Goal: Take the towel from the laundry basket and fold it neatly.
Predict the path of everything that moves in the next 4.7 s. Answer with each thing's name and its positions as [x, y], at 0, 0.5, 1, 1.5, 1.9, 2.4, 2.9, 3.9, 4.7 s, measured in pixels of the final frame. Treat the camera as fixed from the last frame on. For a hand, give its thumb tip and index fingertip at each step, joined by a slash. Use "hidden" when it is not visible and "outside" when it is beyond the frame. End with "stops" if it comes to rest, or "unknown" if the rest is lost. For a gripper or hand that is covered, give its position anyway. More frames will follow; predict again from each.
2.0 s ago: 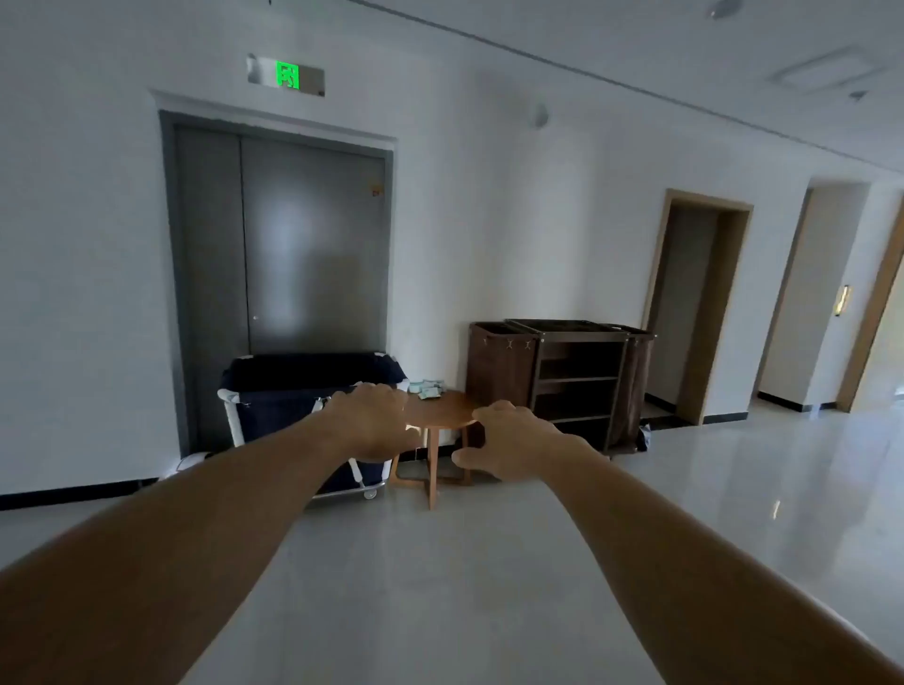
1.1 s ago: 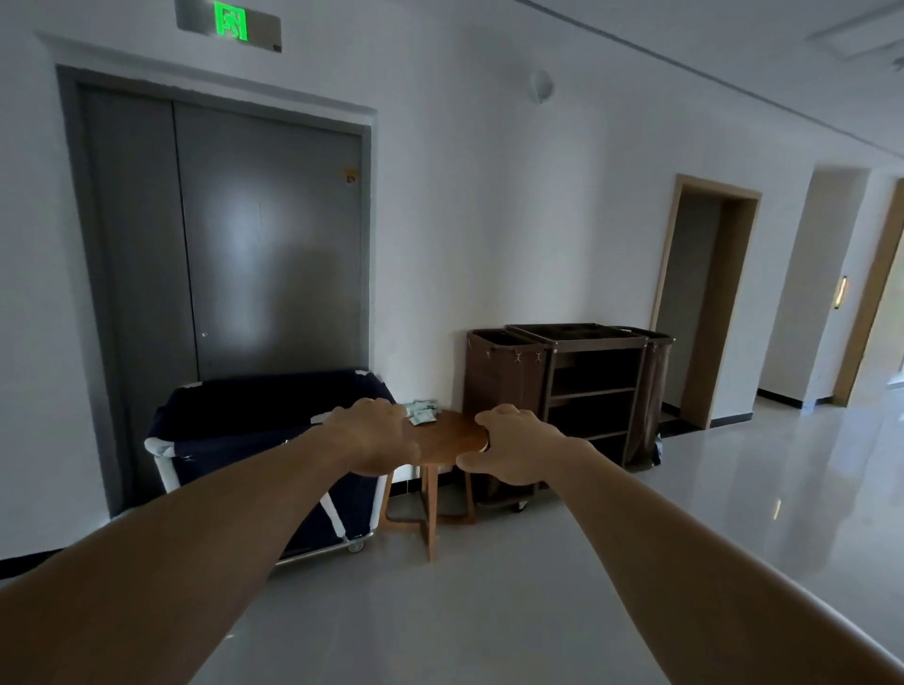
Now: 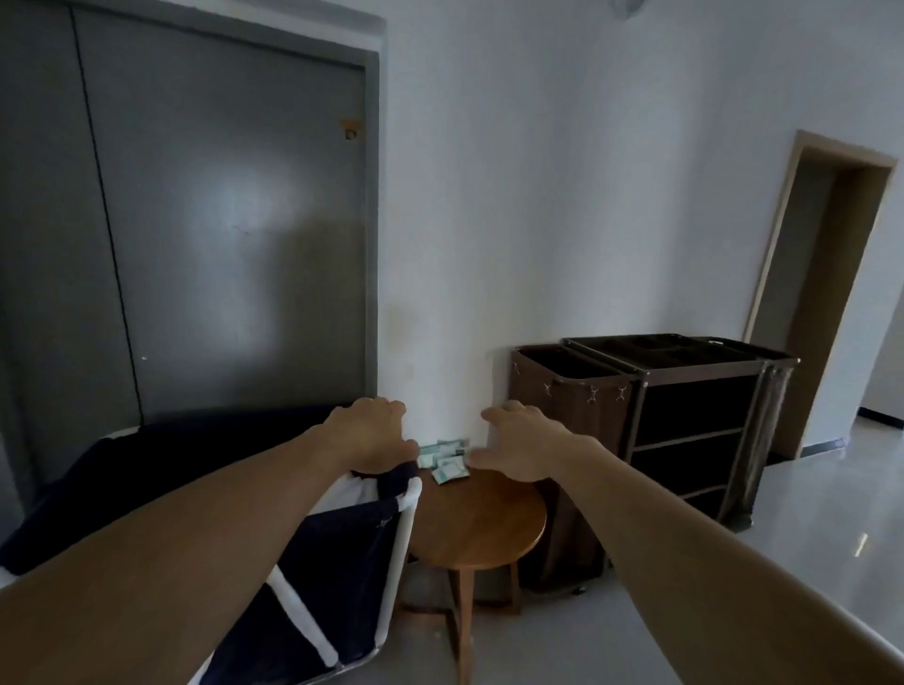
white towel: hidden [325, 485] [325, 485] [325, 485] [325, 485] [323, 485] [324, 429] [288, 466] [311, 503]
left hand: [417, 442]/[401, 408] [394, 377]/[376, 363] [351, 374]/[337, 369] [327, 407]/[313, 403] [315, 456]/[297, 458] [313, 481]/[294, 479] [328, 412]/[312, 398] [279, 437]/[270, 432] [291, 479]/[279, 477]
right hand: [461, 452]/[480, 411] [424, 385]/[429, 365] [371, 380]/[376, 366] [337, 421]/[338, 412] [334, 470]/[325, 456] [334, 494]/[333, 494] [322, 394]/[323, 387] [325, 464]/[322, 447] [339, 505]/[320, 487]

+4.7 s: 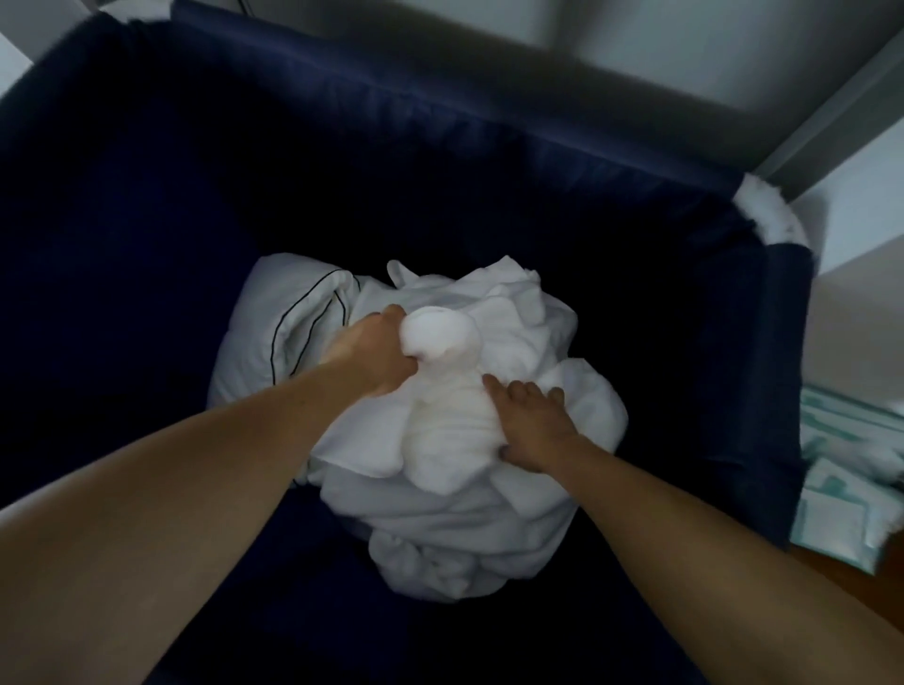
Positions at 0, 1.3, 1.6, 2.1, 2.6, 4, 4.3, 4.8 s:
white towel: [452, 403] hidden hidden outside outside hidden hidden hidden

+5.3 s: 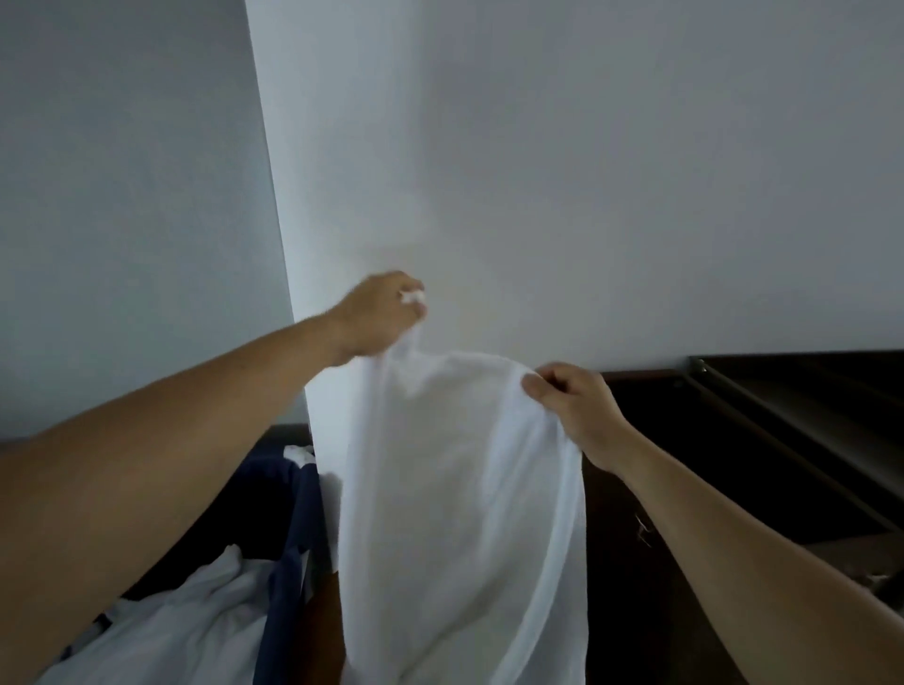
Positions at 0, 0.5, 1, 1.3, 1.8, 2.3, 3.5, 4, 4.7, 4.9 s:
white towel: [463, 516] [466, 499] [480, 543] [490, 527] [484, 513] [497, 514] [501, 526] [500, 500] [544, 524] [530, 515]
left hand: [422, 300]/[421, 291] [468, 283]/[458, 289] [474, 398]/[492, 376] [510, 395]/[518, 402] [417, 346]/[412, 348] [490, 350]/[490, 358] [450, 391]/[455, 391] [477, 357]/[480, 365] [506, 396]/[506, 403] [478, 374]/[475, 382]
right hand: [522, 380]/[531, 401] [496, 397]/[503, 410] [511, 372]/[522, 396] [493, 334]/[517, 353] [563, 412]/[577, 427] [523, 398]/[534, 406] [588, 396]/[590, 407] [546, 396]/[555, 415] [560, 395]/[571, 397] [613, 386]/[614, 394]

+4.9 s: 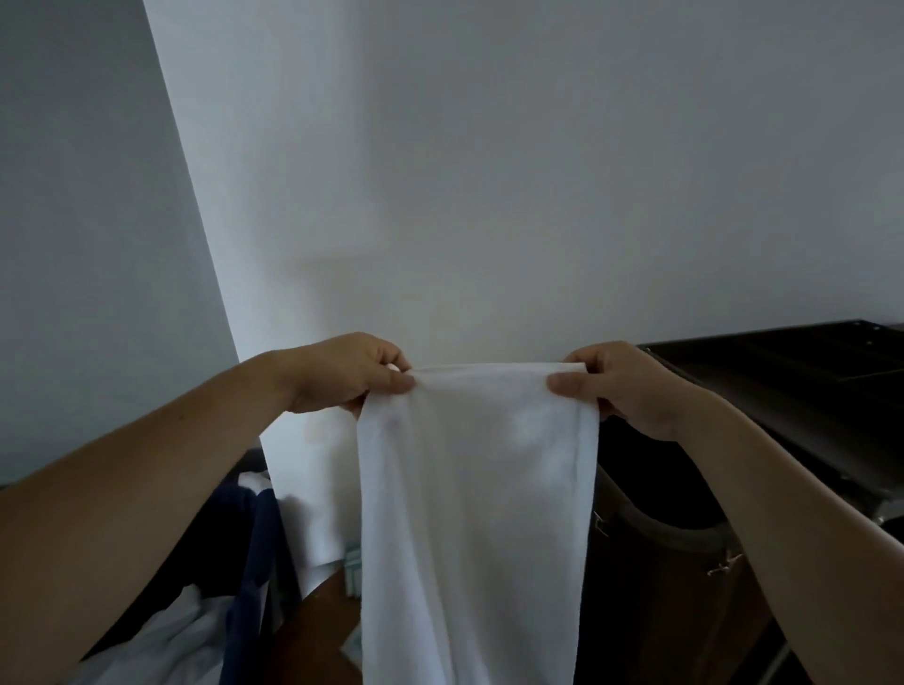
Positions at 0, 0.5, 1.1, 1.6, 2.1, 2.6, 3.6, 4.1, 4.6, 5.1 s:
white towel: [475, 523] [473, 549] [439, 559] [442, 516] [448, 441] [460, 460] [461, 464] [457, 453] [457, 461] [429, 478]
left hand: [415, 384]/[414, 392] [453, 369]/[453, 377] [456, 383]/[462, 400] [423, 340]/[455, 322] [380, 225]/[402, 219] [416, 278]/[426, 289] [405, 314]/[401, 304] [408, 266]/[420, 278] [448, 237]/[454, 243] [367, 226]/[376, 232]
right hand: [546, 385]/[549, 392] [469, 372]/[483, 384] [457, 386]/[450, 384] [467, 377]/[455, 362] [450, 267]/[458, 277] [453, 271]/[456, 279] [451, 285]/[448, 286] [470, 284]/[463, 265] [480, 328]/[499, 357] [495, 464]/[507, 470]

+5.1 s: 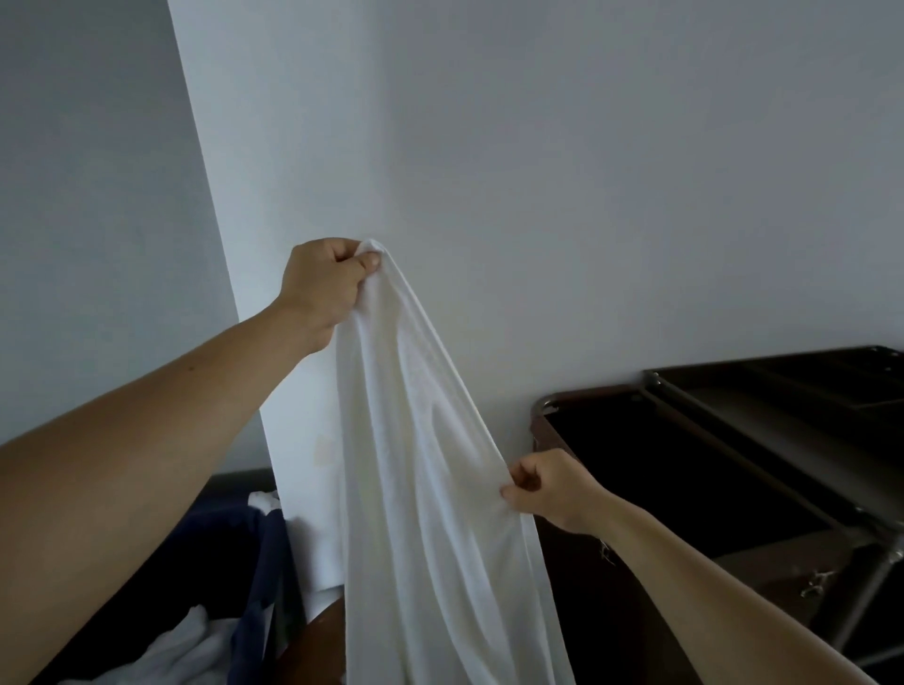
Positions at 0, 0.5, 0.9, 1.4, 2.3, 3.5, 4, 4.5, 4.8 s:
white towel: [431, 501] [427, 499] [430, 496] [442, 533] [466, 549] [453, 495] [476, 504] [481, 525] [461, 539]
left hand: [376, 259]/[383, 264] [366, 238]/[374, 238] [357, 243]/[365, 244] [334, 345]/[343, 310] [469, 407]/[461, 416] [347, 329]/[341, 339] [336, 349]/[340, 355] [435, 351]/[434, 335] [469, 360]/[462, 364]
right hand: [498, 489]/[509, 495] [507, 513]/[523, 508] [520, 503]/[526, 505] [496, 427]/[503, 424] [463, 400]/[469, 396] [612, 416]/[607, 403] [638, 363]/[632, 373] [501, 357]/[508, 373] [480, 371]/[482, 397]

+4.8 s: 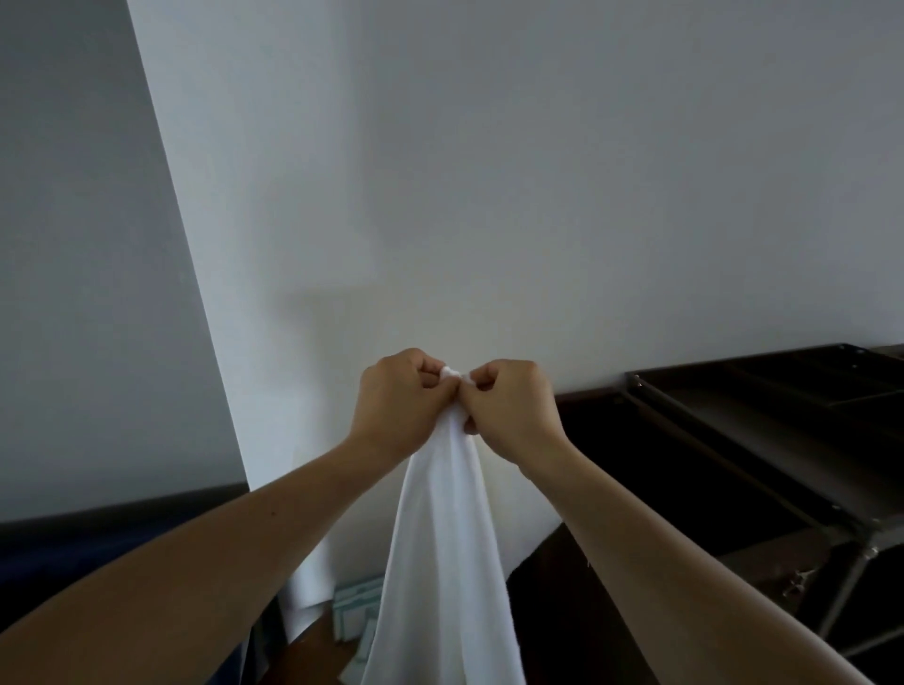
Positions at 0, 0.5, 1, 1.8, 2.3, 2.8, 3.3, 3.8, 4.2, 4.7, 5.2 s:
white towel: [445, 558] [446, 576] [447, 514] [397, 502] [381, 465] [365, 484] [388, 476] [404, 481] [393, 477] [400, 452] outside
left hand: [450, 370]/[444, 375] [464, 398]/[446, 411] [412, 348]/[411, 330] [357, 288]/[357, 267] [212, 285]/[210, 258] [165, 310]/[170, 289] [222, 320]/[221, 325] [239, 304]/[249, 306] [220, 311]/[230, 314] [198, 341]/[208, 330] outside/[155, 676]
right hand: [462, 382]/[464, 408] [469, 409]/[440, 422] [507, 421]/[493, 405] [494, 570]/[483, 518] [520, 322]/[548, 335] [489, 312]/[492, 308] [522, 285]/[529, 294] [522, 318]/[530, 303] [506, 316]/[516, 303] [498, 330]/[513, 317] [552, 613]/[560, 586]

